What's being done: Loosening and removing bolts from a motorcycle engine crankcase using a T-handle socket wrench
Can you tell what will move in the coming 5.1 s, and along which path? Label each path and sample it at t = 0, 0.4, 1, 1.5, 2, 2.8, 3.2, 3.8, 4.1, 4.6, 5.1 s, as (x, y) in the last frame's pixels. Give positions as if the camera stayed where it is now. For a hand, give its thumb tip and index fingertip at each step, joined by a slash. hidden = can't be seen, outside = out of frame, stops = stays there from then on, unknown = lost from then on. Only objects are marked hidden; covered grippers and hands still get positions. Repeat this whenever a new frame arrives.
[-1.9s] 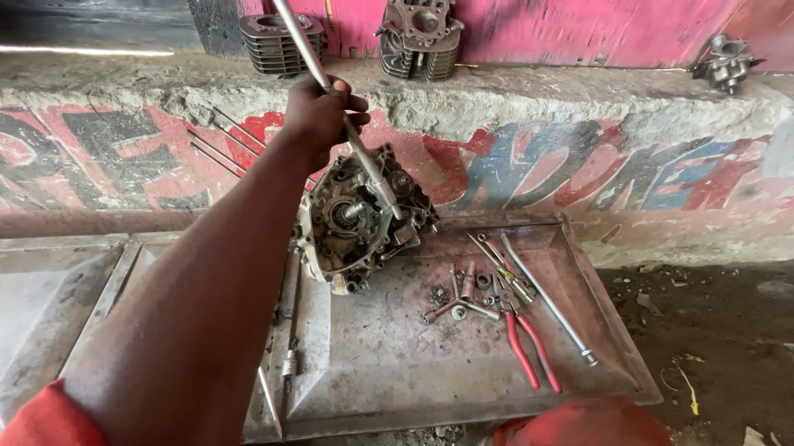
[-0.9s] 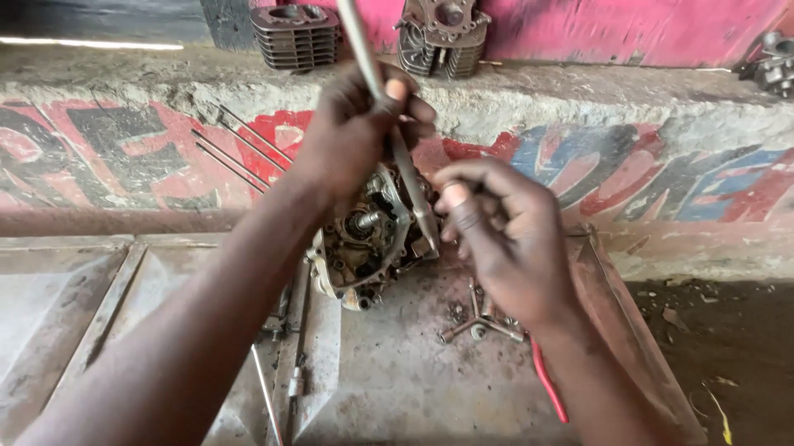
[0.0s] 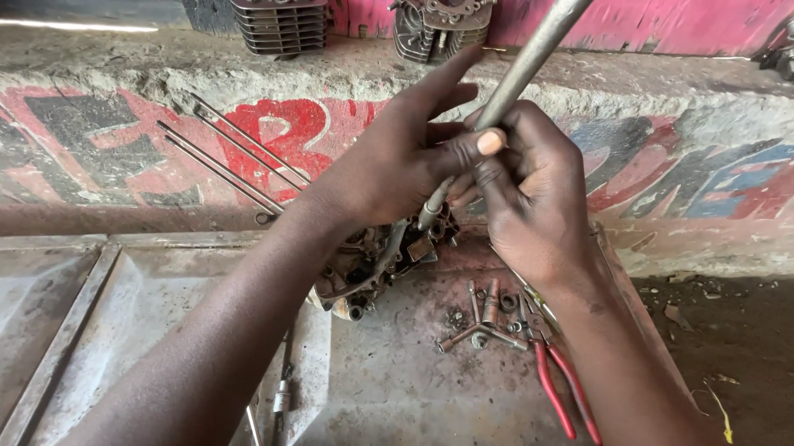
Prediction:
L-shaped steel socket wrench: (506, 97) (523, 101) (560, 111) (560, 107) (611, 137) (606, 148) (652, 115) (657, 177) (621, 142) (645, 180) (677, 124)
left hand: (497, 143)/(487, 51) (430, 216)/(446, 205) (433, 214)/(447, 209) (444, 219)/(439, 218) (448, 237)/(448, 220) (435, 235)/(450, 215) (430, 232)/(432, 219) (427, 236)/(440, 222) (429, 234)/(441, 222) (436, 233)/(451, 225) (439, 236)/(451, 218)
right hand: (473, 152)/(469, 137) (490, 133)/(492, 123) (515, 123)/(523, 131) (527, 120)/(511, 109) (636, 99)/(625, 98) (654, 97)/(679, 113) outside/(721, 37) outside/(699, 75) outside/(676, 67) (748, 67)/(746, 66) outside/(725, 52)

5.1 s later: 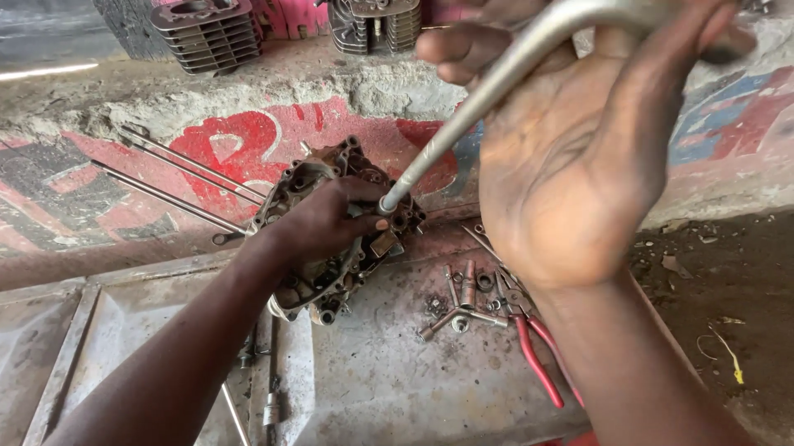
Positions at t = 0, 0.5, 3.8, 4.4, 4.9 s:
L-shaped steel socket wrench: (496, 84) (522, 157) (532, 129) (518, 117) (527, 164)
left hand: (388, 227)/(401, 207) (393, 231)/(376, 217) (371, 232)/(387, 217) (374, 231)/(391, 214) (372, 231)/(393, 213)
right hand: (689, 44)/outside (565, 26)/outside (702, 7)/(698, 44) (704, 28)/(627, 24) (616, 30)/(615, 78)

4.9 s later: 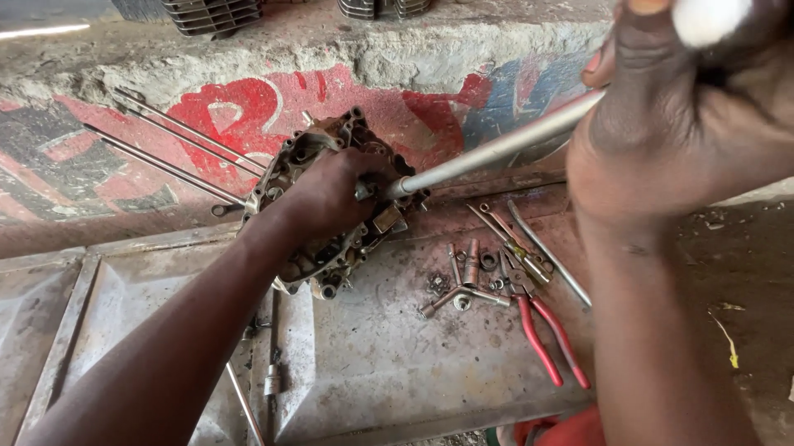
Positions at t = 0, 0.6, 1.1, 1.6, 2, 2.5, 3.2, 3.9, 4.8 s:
L-shaped steel socket wrench: (546, 128) (564, 150) (543, 184) (534, 196) (537, 190) (536, 194) (535, 195) (529, 197) (519, 199)
small dark bolt: (363, 190) (365, 190) (372, 187) (378, 157) (380, 175) (382, 194) hidden hidden hidden
left hand: (375, 204)/(397, 187) (381, 201)/(396, 194) (386, 197)/(403, 187) (361, 153)/(386, 151) (382, 188)/(385, 191) (362, 198)/(386, 188) (360, 202)/(379, 197) (363, 201)/(373, 209) (351, 156)/(374, 144)
right hand: outside/(651, 30) outside/(683, 33) (622, 104)/(529, 152) (585, 135)/(512, 157) (590, 126)/(518, 152) (579, 128)/(513, 157) (568, 129)/(509, 161) (548, 129)/(502, 167) (534, 134)/(493, 166)

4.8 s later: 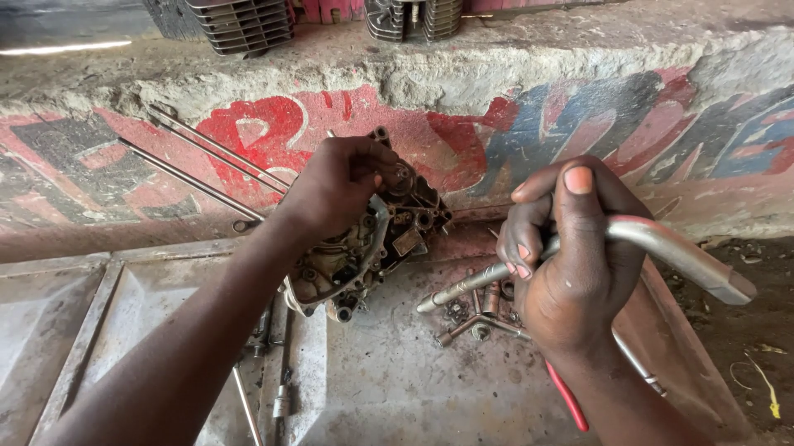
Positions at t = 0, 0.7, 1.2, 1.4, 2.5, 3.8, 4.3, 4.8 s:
left hand: (374, 179)/(397, 167) (411, 213)/(414, 201) (392, 219)/(406, 228) (396, 221)/(417, 221) (403, 221)/(411, 219) (398, 217)/(403, 221) (409, 222)/(396, 220) (408, 222)/(411, 217)
right hand: (575, 175)/(526, 205) (578, 171)/(529, 203) (569, 170)/(529, 203) (564, 175)/(523, 207) stops

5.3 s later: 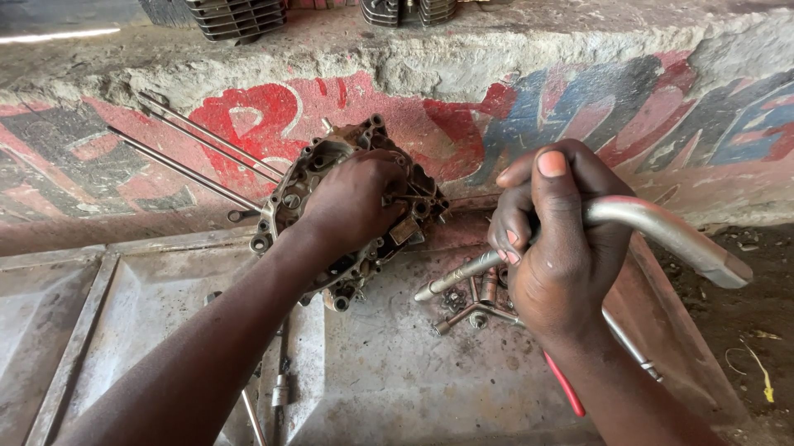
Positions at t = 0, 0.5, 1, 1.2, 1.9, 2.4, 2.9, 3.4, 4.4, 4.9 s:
L-shaped steel socket wrench: (551, 227) (548, 228) (548, 227) (547, 228) (549, 228) (550, 228) (598, 193) (559, 128) (540, 82) (557, 75)
left hand: (406, 207)/(396, 202) (393, 206)/(401, 211) (403, 210)/(403, 203) (394, 205)/(393, 208) (396, 209)/(405, 208) (399, 211)/(414, 207) (383, 214)/(412, 210) (384, 221)/(410, 203) (397, 218)/(399, 204) (399, 205)/(406, 197)
right hand: (550, 157)/(511, 192) (548, 158)/(509, 195) (548, 157)/(507, 193) (548, 157)/(507, 193) (548, 157)/(507, 193) (548, 157)/(509, 195) (665, 105)/(574, 133) outside/(641, 94) outside outside

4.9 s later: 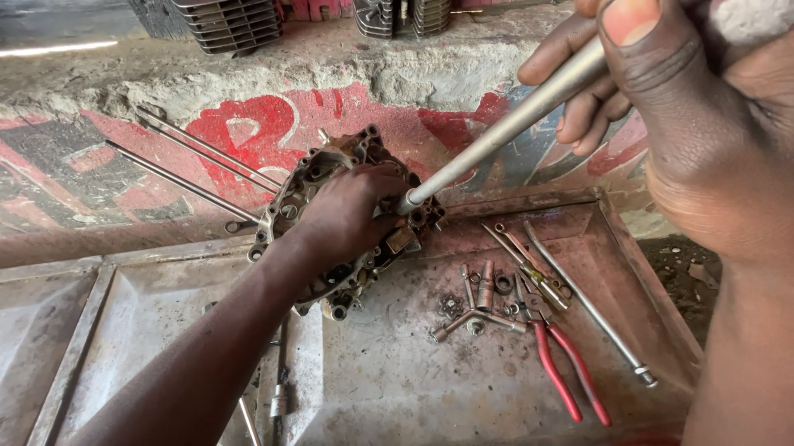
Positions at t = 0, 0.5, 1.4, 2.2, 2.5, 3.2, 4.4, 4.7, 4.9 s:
L-shaped steel socket wrench: (546, 97) (543, 95) (588, 101) (614, 107) (609, 117) (574, 85) (593, 113) (635, 100) (595, 70)
left hand: (396, 215)/(403, 207) (398, 214)/(413, 196) (401, 218)/(417, 192) (384, 231)/(406, 209) (397, 219)/(417, 201) (390, 215)/(412, 204) (392, 223)/(418, 196) (406, 230)/(417, 194) (404, 221)/(413, 199)
right hand: (629, 5)/(578, 17) (636, 17)/(578, 33) outside outside/(696, 11) outside/(676, 17) outside outside outside/(755, 6) outside

